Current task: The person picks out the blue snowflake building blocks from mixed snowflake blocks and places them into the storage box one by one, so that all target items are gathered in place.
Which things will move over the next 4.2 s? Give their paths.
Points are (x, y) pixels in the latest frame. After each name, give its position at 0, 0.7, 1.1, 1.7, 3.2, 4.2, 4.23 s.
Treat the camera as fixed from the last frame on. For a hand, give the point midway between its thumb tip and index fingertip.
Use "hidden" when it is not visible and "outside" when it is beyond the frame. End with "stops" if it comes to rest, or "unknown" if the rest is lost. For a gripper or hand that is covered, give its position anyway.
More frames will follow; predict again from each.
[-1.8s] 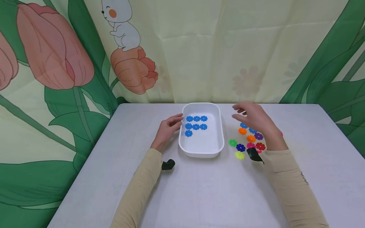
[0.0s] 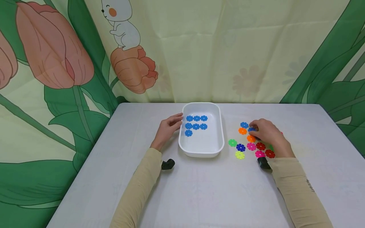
blue snowflake block: (252, 130) (251, 131) (251, 130) (252, 130) (238, 121) (217, 114) (217, 114)
right hand: (252, 131) (250, 132) (250, 132) (252, 131) (239, 123) (218, 116) (218, 115)

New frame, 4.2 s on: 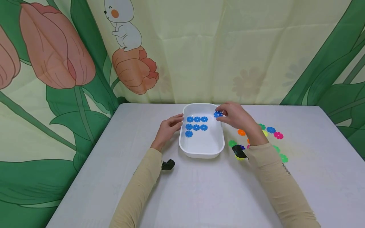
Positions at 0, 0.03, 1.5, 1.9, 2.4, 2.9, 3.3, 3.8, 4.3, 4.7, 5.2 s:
blue snowflake block: (218, 115) (217, 115) (196, 117) (195, 120) (196, 128) (196, 131) (196, 132) stops
right hand: (219, 116) (218, 116) (197, 119) (196, 121) (197, 130) (197, 132) stops

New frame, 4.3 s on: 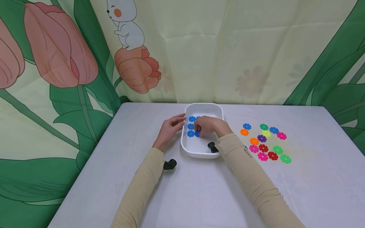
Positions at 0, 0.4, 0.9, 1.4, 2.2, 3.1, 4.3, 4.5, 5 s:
right hand: (200, 134) (199, 134) (199, 134) (199, 130) (231, 106) (253, 125) (250, 126) stops

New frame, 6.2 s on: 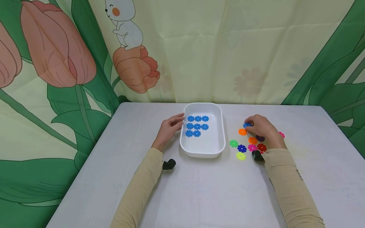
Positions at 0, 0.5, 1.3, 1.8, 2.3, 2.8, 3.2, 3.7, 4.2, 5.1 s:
blue snowflake block: (247, 125) (247, 125) (240, 117) (226, 110) (212, 106) (203, 108) (201, 115) (201, 122) (201, 127) (201, 132)
right hand: (248, 126) (248, 126) (240, 119) (227, 112) (214, 107) (204, 109) (202, 117) (202, 123) (203, 129) (203, 133)

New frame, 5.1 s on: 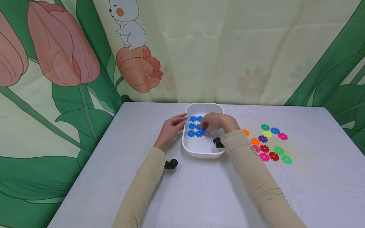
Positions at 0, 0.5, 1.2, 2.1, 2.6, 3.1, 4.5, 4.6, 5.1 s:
right hand: (205, 133) (207, 134) (207, 135) (208, 135) (208, 134) (210, 122) (268, 146) (268, 147) (279, 145)

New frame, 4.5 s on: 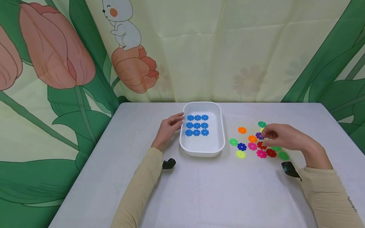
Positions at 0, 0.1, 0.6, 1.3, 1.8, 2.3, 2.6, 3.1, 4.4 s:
blue snowflake block: (272, 127) (272, 127) (272, 127) (272, 127) (272, 127) (272, 128) (273, 128) (273, 128) (237, 113)
right hand: (265, 142) (265, 143) (275, 141) (281, 133) (275, 130) (277, 130) (275, 130) (274, 131) (239, 115)

